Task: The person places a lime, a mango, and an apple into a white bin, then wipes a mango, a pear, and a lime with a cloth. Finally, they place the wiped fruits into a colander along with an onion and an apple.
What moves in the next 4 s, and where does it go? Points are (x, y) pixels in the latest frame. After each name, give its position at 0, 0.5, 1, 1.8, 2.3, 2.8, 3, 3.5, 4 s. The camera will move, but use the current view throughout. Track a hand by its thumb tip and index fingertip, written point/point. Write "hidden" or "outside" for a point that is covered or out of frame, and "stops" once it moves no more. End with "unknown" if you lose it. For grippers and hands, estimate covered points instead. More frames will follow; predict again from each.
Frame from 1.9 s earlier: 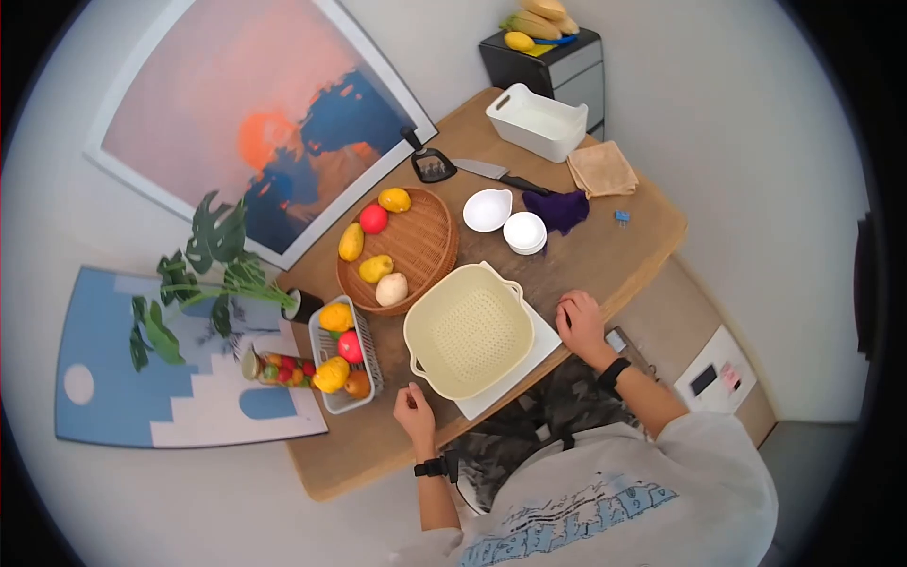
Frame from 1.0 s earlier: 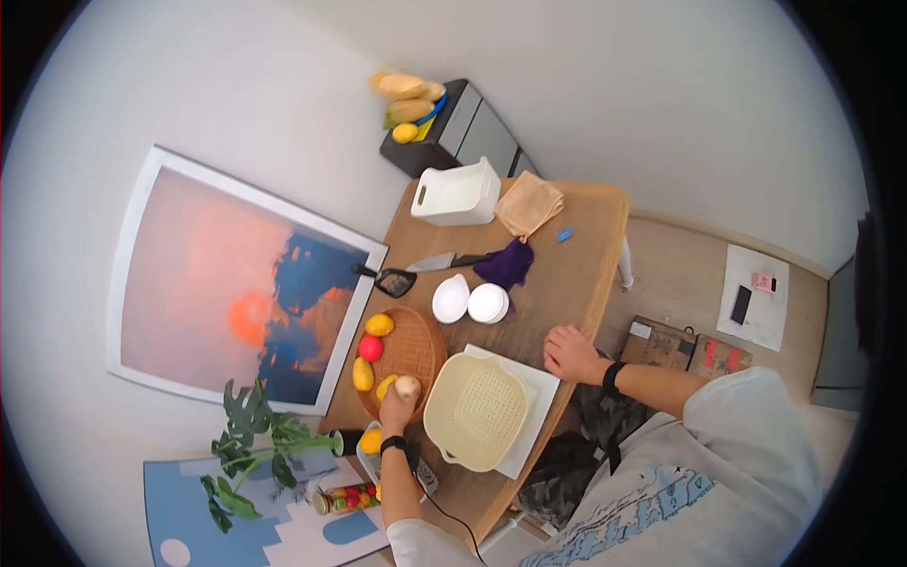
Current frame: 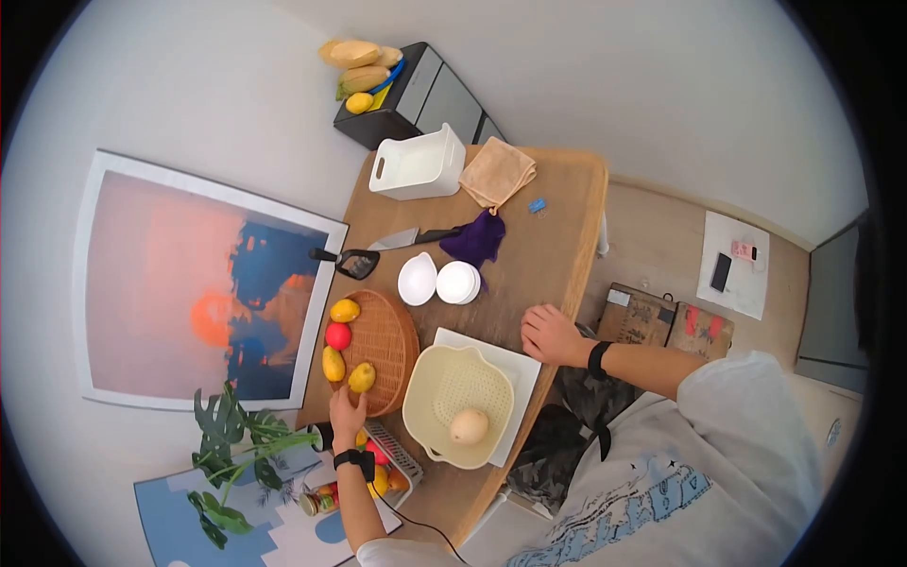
yellow pear: (361, 377) (362, 373) (357, 373) (452, 410) stops
long speckled yellow-green mango: (333, 364) (333, 364) (333, 364) (333, 364) (334, 358) (332, 367) (336, 368) (463, 384) (463, 384)
left hand: (365, 395)/(348, 385) (373, 385)/(351, 367) (370, 387)/(345, 369) (392, 396)/(372, 384) (344, 365)/(323, 362) (344, 374)/(323, 370) (348, 375)/(323, 369) (408, 373)/(396, 362) (357, 335)/(331, 328)

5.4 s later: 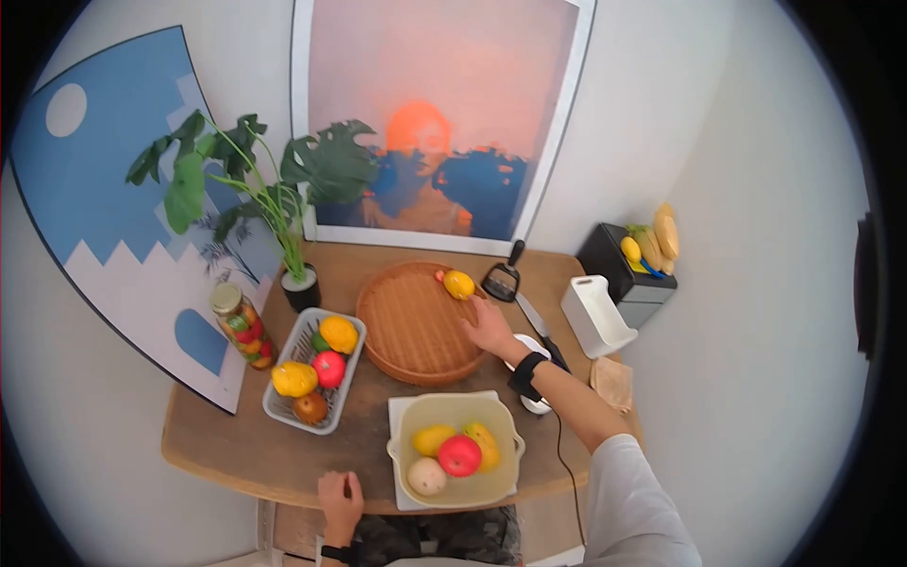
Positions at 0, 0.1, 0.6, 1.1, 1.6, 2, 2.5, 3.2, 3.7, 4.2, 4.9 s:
orange-yellow mango: (458, 285) (458, 285) (442, 277) (453, 316) (486, 486) stops
small red strawberry: (439, 275) (439, 275) (439, 275) (439, 275) (439, 275) (439, 275) (439, 275) (437, 282) (428, 418) (405, 459) (405, 459)
left hand: (352, 476)/(350, 481) (351, 476)/(349, 482) (361, 478)/(357, 488) (360, 474)/(354, 488) (359, 472)/(354, 487) (359, 473)/(353, 485) (359, 474)/(353, 485) (363, 480)/(353, 484) (358, 472)/(354, 483) (385, 451)/(385, 456) (389, 439)/(387, 461)
right hand: (463, 321)/(469, 297) (457, 309)/(464, 282) (449, 296)/(452, 272) (459, 338)/(457, 299) (507, 503)/(496, 483) (492, 485)/(484, 469) (463, 333)/(453, 318) (434, 286)/(437, 278) (444, 419)/(428, 397) (542, 434)/(542, 432) (511, 442)/(508, 446)

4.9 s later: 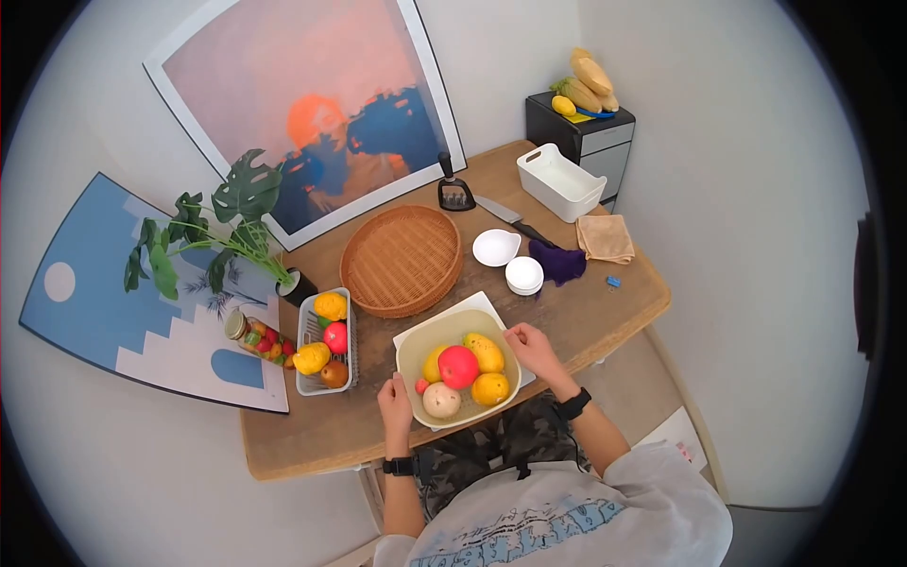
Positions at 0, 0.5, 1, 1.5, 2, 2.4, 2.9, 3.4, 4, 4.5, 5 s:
pale round onion: (441, 400) (431, 399) (437, 402) (429, 407) (431, 405) (435, 412) (435, 411) (444, 418) (447, 418) (448, 413) (443, 402)
yellow pear: (435, 363) (424, 347) (430, 337) (425, 329) (426, 322) (431, 332) (432, 337) (443, 357) (435, 361) (440, 365) (435, 355)
long speckled yellow-green mango: (483, 352) (479, 339) (485, 332) (477, 326) (482, 321) (483, 332) (480, 334) (486, 353) (480, 350) (479, 354) (474, 347)
red apple: (458, 366) (450, 359) (456, 364) (445, 373) (448, 369) (449, 376) (448, 376) (457, 387) (458, 385) (458, 385) (455, 374)
left hand: (395, 371)/(404, 392) (372, 365)/(389, 384) (374, 372)/(394, 384) (364, 378)/(386, 390) (362, 376)/(380, 393) (366, 385)/(383, 404) (371, 385)/(385, 405) (385, 393)/(396, 411) (386, 390)/(396, 407) (395, 384)/(403, 404) (396, 385)/(412, 393)
right hand: (504, 331)/(507, 337) (510, 320)/(514, 338) (521, 315)/(519, 337) (519, 316)/(522, 338) (527, 317)/(525, 336) (525, 324)/(525, 344) (520, 327)/(524, 345) (520, 339)/(524, 354) (519, 336)/(517, 352) (508, 335)/(512, 345) (507, 334)/(502, 347)

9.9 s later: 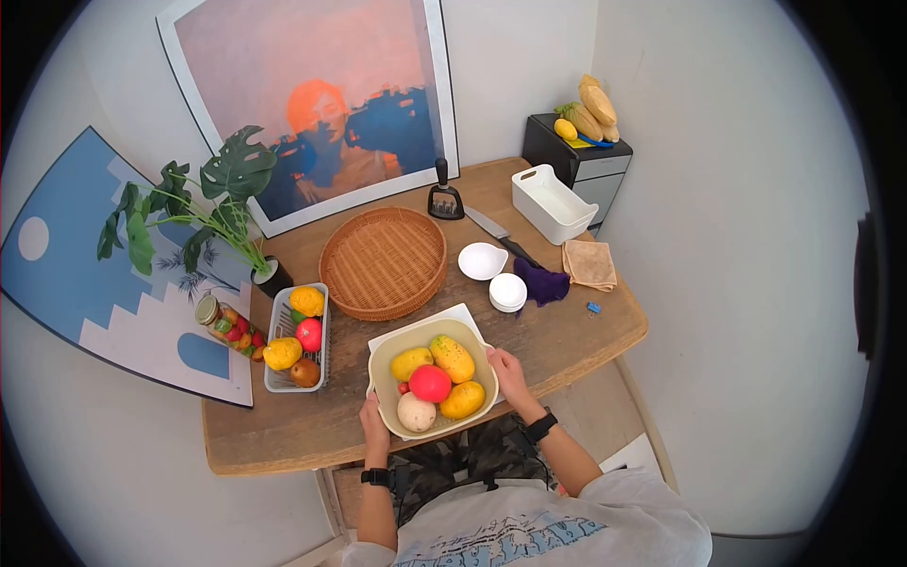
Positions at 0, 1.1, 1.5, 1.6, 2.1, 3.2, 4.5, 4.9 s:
yellow pear: (411, 363) (411, 363) (411, 363) (411, 363) (411, 365) (394, 348) (418, 362) (418, 373)
long speckled yellow-green mango: (452, 359) (452, 359) (452, 359) (452, 359) (453, 358) (458, 338) (457, 334) (451, 351)
red apple: (431, 384) (431, 384) (431, 384) (431, 384) (433, 383) (426, 384) (441, 410) (436, 411)
orange-yellow mango: (462, 400) (462, 400) (462, 400) (462, 400) (464, 401) (470, 404) (475, 387) (468, 393)
left hand: (368, 392)/(383, 387) (368, 392)/(384, 386) (369, 391)/(385, 387) (369, 391)/(385, 387) (373, 392)/(386, 401) (342, 394)/(364, 410) (359, 391)/(379, 397) (368, 394)/(387, 402)

